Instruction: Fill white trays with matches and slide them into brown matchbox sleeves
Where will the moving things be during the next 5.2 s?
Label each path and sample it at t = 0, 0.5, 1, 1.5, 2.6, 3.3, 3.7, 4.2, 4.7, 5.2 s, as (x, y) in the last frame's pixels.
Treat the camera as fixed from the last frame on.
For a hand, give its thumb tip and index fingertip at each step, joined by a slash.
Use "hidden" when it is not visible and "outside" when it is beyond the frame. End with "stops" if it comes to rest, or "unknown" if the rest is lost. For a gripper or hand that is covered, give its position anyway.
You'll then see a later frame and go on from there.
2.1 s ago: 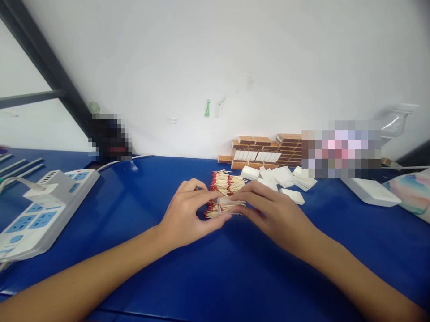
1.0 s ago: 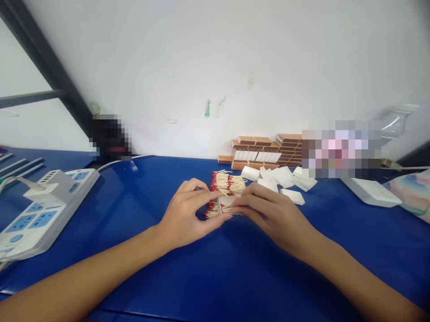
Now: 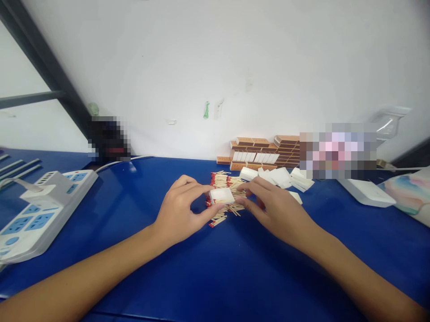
white matchbox tray: (222, 196) (230, 225) (229, 218) (227, 212) (226, 202) (226, 207) (226, 213) (225, 207) (226, 209) (228, 202)
left hand: (223, 204)/(218, 191) (233, 238)/(229, 218) (231, 229)/(228, 212) (228, 220)/(224, 206) (226, 211)/(221, 193) (230, 220)/(225, 197) (231, 227)/(227, 204) (230, 220)/(227, 196) (229, 221)/(227, 199) (226, 210)/(221, 192)
right hand: (241, 198)/(238, 193) (239, 207)/(242, 206) (240, 203)/(241, 206) (244, 199)/(246, 203) (240, 203)/(239, 201) (234, 209)/(232, 212) (233, 217)/(233, 222) (238, 210)/(234, 213) (238, 215)/(230, 216) (246, 201)/(241, 204)

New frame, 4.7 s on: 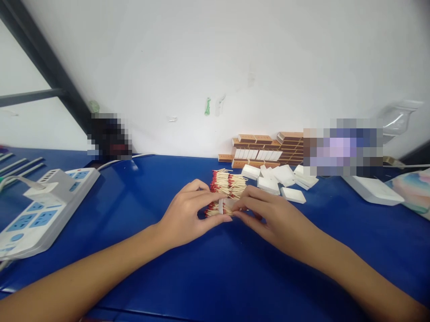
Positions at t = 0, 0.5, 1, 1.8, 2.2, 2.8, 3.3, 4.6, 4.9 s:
white matchbox tray: (227, 207) (229, 200) (224, 193) (225, 196) (223, 194) (229, 205) (227, 198) (222, 188) (223, 189)
left hand: (230, 219)/(228, 197) (227, 208)/(222, 190) (224, 202)/(219, 187) (225, 204)/(219, 190) (224, 204)/(217, 188) (231, 216)/(225, 194) (227, 209)/(222, 191) (221, 195)/(215, 181) (223, 197)/(217, 182)
right hand: (239, 213)/(231, 214) (247, 199)/(242, 202) (241, 208)/(248, 212) (245, 208)/(252, 213) (254, 198)/(258, 204) (242, 204)/(239, 204) (242, 204)/(236, 206) (235, 211)/(242, 209) (243, 208)/(250, 213)

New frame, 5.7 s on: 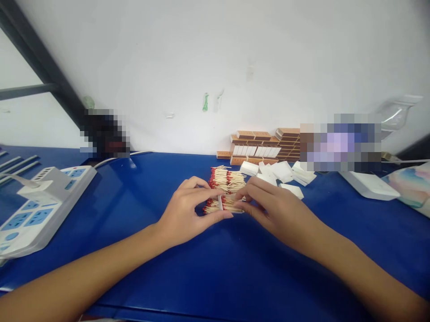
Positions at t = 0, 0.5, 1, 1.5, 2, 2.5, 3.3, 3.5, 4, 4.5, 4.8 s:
white matchbox tray: (229, 203) (223, 189) (225, 195) (228, 203) (229, 201) (227, 197) (231, 202) (229, 199) (229, 202) (229, 206) (229, 206)
left hand: (230, 213)/(226, 191) (222, 196)/(216, 180) (223, 203)/(217, 186) (229, 213)/(226, 193) (227, 209)/(223, 191) (226, 205)/(221, 189) (229, 210)/(225, 190) (227, 208)/(223, 189) (228, 210)/(224, 191) (232, 218)/(227, 196) (232, 218)/(227, 196)
right hand: (242, 200)/(240, 202) (238, 202)/(241, 203) (247, 202)/(252, 207) (238, 200)/(239, 205) (240, 202)/(242, 204) (242, 197)/(238, 199) (241, 201)/(240, 204) (244, 200)/(245, 204) (243, 199)/(241, 204) (239, 209)/(240, 214) (241, 211)/(243, 215)

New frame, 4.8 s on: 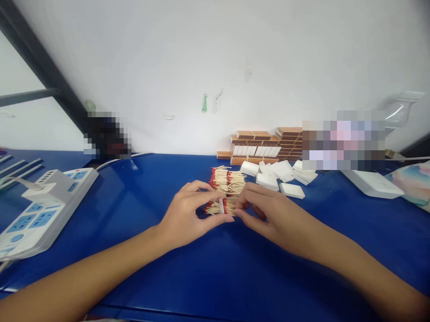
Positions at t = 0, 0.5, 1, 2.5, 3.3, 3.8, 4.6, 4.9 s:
white matchbox tray: (228, 207) (230, 208) (228, 211) (225, 194) (226, 196) (225, 198) (223, 193) (224, 194)
single red-tipped match: hidden hidden hidden hidden hidden hidden (236, 207) (237, 224)
left hand: (231, 219)/(226, 196) (232, 220)/(228, 198) (234, 226)/(230, 202) (222, 202)/(216, 185) (223, 206)/(218, 188) (223, 207)/(219, 190) (221, 202)/(216, 186) (222, 203)/(216, 186)
right hand: (240, 211)/(242, 215) (236, 208)/(236, 209) (233, 212)/(236, 217) (242, 200)/(246, 204) (243, 203)/(250, 208) (245, 199)/(250, 204) (242, 202)/(247, 209) (239, 203)/(246, 208)

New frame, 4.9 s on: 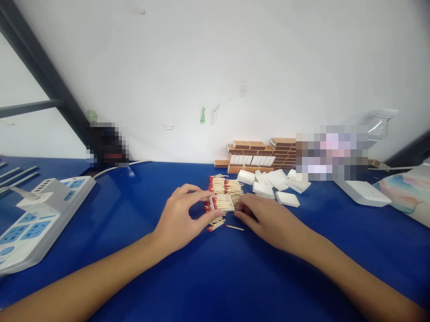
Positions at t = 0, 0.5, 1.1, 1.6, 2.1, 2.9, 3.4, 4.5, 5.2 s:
white matchbox tray: (222, 203) (221, 200) (221, 201) (221, 202) (223, 204) (222, 202) (227, 213) (219, 201) (225, 212)
left hand: (220, 212)/(214, 195) (220, 209)/(214, 192) (219, 209)/(214, 195) (219, 210)/(214, 193) (222, 214)/(217, 195) (220, 211)/(214, 194) (226, 223)/(223, 203) (219, 210)/(212, 195) (224, 222)/(221, 202)
right hand: (237, 212)/(244, 217) (240, 215)/(244, 222) (237, 226)/(239, 231) (247, 201)/(250, 205) (245, 198)/(247, 204) (242, 227)/(245, 235) (236, 210)/(236, 215) (247, 194)/(249, 201) (235, 211)/(232, 213)

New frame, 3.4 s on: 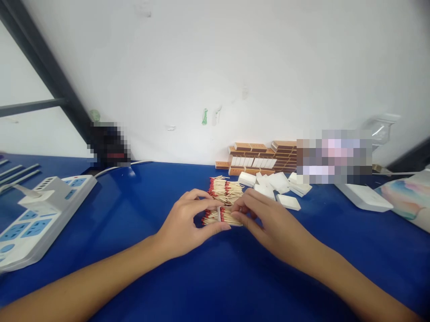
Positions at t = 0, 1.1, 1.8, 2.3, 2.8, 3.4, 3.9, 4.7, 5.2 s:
white matchbox tray: (228, 216) (221, 203) (226, 214) (227, 215) (227, 213) (226, 213) (227, 214) (224, 209) (224, 207)
left hand: (227, 225)/(225, 205) (220, 211)/(214, 197) (225, 224)/(223, 204) (226, 225)/(224, 204) (225, 224)/(223, 203) (226, 224)/(223, 203) (226, 225)/(223, 203) (224, 217)/(220, 203) (225, 214)/(220, 201)
right hand: (237, 212)/(237, 217) (249, 196)/(250, 203) (237, 213)/(234, 215) (235, 215)/(231, 216) (237, 212)/(234, 214) (236, 216)/(233, 217) (234, 218)/(236, 221) (235, 216)/(228, 216) (235, 216)/(227, 211)

